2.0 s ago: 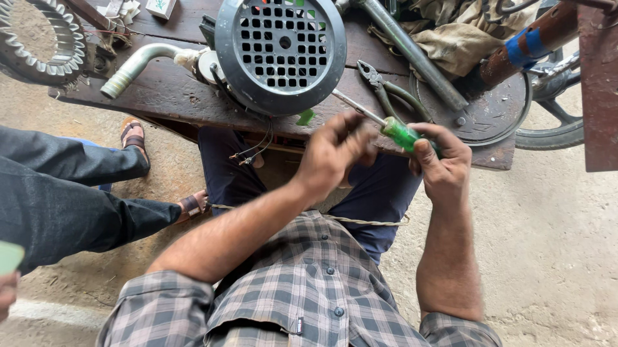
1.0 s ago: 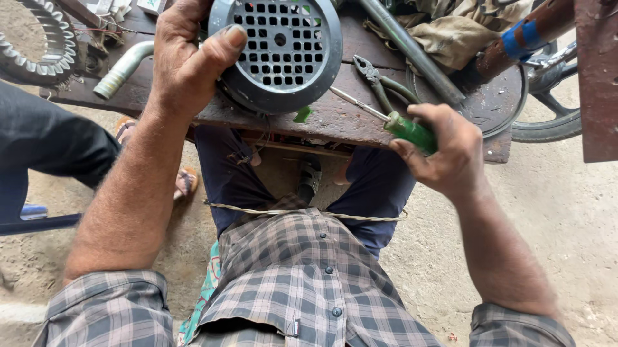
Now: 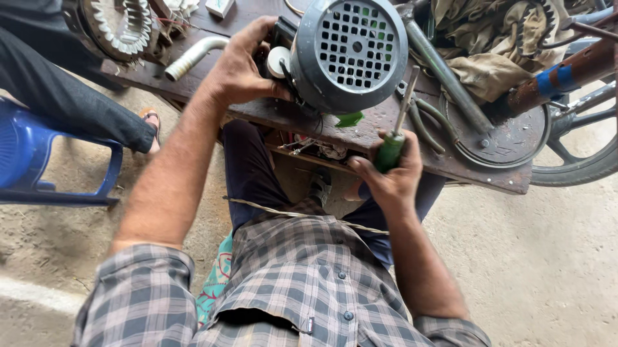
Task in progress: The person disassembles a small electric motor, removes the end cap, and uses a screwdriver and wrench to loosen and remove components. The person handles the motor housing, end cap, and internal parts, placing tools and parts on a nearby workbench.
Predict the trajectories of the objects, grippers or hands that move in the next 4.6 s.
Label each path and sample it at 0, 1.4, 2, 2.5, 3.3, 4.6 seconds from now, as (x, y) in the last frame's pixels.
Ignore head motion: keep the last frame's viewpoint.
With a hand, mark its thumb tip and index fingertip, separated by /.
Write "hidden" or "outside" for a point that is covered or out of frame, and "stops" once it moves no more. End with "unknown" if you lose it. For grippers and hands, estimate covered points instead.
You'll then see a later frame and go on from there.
green and grey electric pump motor: (340, 60) (334, 64) (323, 52) (315, 31) (326, 34) (313, 24)
green-handled screwdriver: (396, 135) (393, 103) (411, 47) (404, 9) (398, 3) (381, 103)
left hand: (291, 101)/(293, 23) (281, 110)/(261, 53) (309, 113)/(255, 61) (218, 144)/(222, 136) (353, 41)/outside outside
right hand: (356, 160)/(384, 137) (363, 101)/(384, 98) (384, 51)/(406, 30) (376, 14)/(381, 3) (373, 4)/outside (376, 133)/(395, 113)

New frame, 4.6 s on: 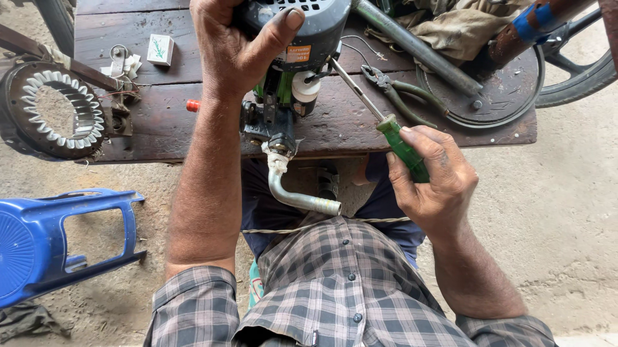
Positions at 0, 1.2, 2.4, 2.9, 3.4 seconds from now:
green-handled screwdriver: (386, 123) (391, 119) (393, 114) (394, 112) (390, 119)
left hand: (297, 25)/outside (292, 15)/(281, 0) stops
right hand: (389, 153)/(405, 131) (395, 148)/(410, 127) (401, 142)/(414, 116) (395, 140)/(411, 116) (397, 148)/(410, 119)

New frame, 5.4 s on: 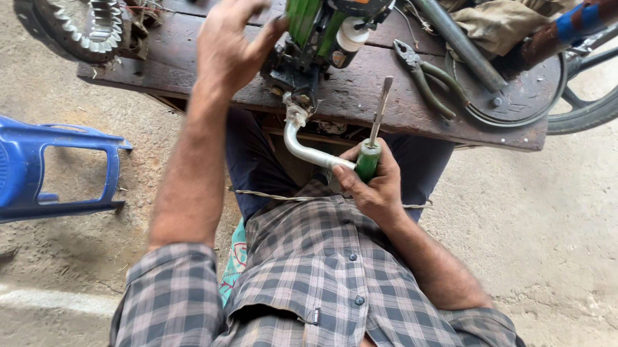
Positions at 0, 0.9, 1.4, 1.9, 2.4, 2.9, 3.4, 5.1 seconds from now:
green and grey electric pump motor: (317, 34) (321, 13) (310, 22) (289, 9) outside outside outside hidden
green-handled screwdriver: (372, 143) outside outside outside (444, 51) (431, 54) (422, 33) (423, 26)
left hand: (277, 29)/(268, 6) (334, 124)/(321, 106) (289, 7)/outside outside outside unknown
right hand: (339, 169)/(352, 159) (451, 37)/(468, 27) outside outside (455, 74)/(476, 52) (436, 79)/(462, 52) (435, 61)/(458, 23) (456, 63)/(467, 25)

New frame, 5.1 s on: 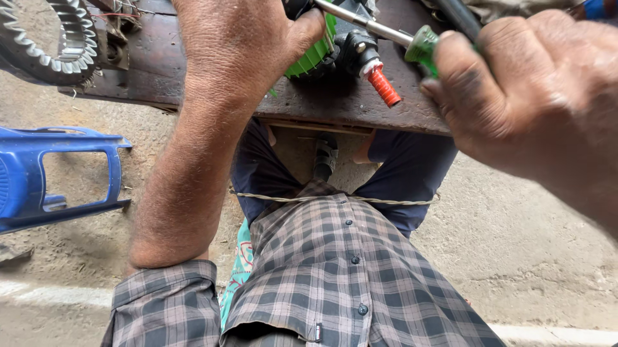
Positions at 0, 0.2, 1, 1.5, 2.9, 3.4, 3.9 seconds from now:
green and grey electric pump motor: hidden hidden (300, 26) (310, 5) (261, 38) (273, 25) (276, 4)
green-handled screwdriver: (417, 45) (417, 39) (467, 63) hidden (456, 23) stops
right hand: (453, 89)/(465, 55) (437, 79)/(459, 47) (456, 75)/(482, 63) outside outside outside outside

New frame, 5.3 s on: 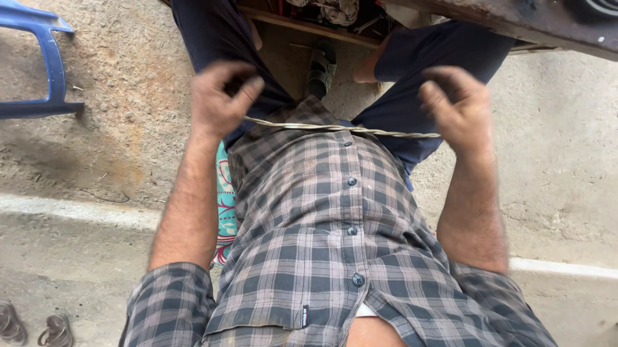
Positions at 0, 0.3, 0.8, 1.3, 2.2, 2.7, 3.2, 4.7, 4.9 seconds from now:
left hand: (259, 80)/(252, 69) (273, 137)/(266, 119) (224, 83)/(210, 74) (169, 131)/(172, 137) (200, 138)/(188, 144) (185, 138)/(187, 143) (195, 136)/(200, 139) (212, 124)/(212, 131) (212, 123)/(210, 127)
right hand: (424, 86)/(424, 74) (385, 145)/(389, 119) (448, 49)/(465, 31) outside unknown

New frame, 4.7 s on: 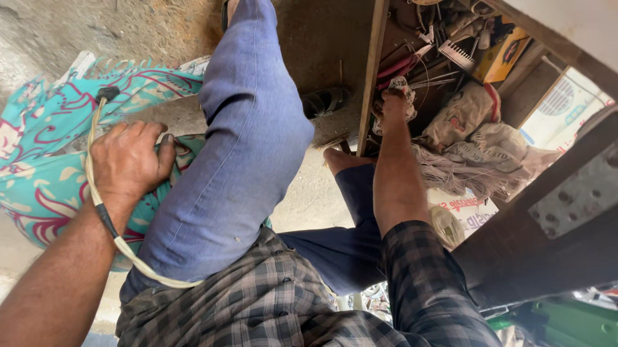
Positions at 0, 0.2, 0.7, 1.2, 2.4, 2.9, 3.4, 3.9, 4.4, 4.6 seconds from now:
green and grey electric pump motor: hidden hidden hidden (554, 298) (554, 298) (559, 292) (548, 297) (576, 289) (538, 312) (544, 295)
left hand: (173, 133)/(162, 132) (175, 133)/(165, 127) (167, 134)/(152, 121) (147, 140)/(135, 126) outside outside outside (475, 330)/(483, 341) outside outside
right hand: (380, 82)/(379, 80) (388, 74)/(388, 75) (417, 98)/(410, 96) (442, 154)/(438, 152) outside outside outside unknown

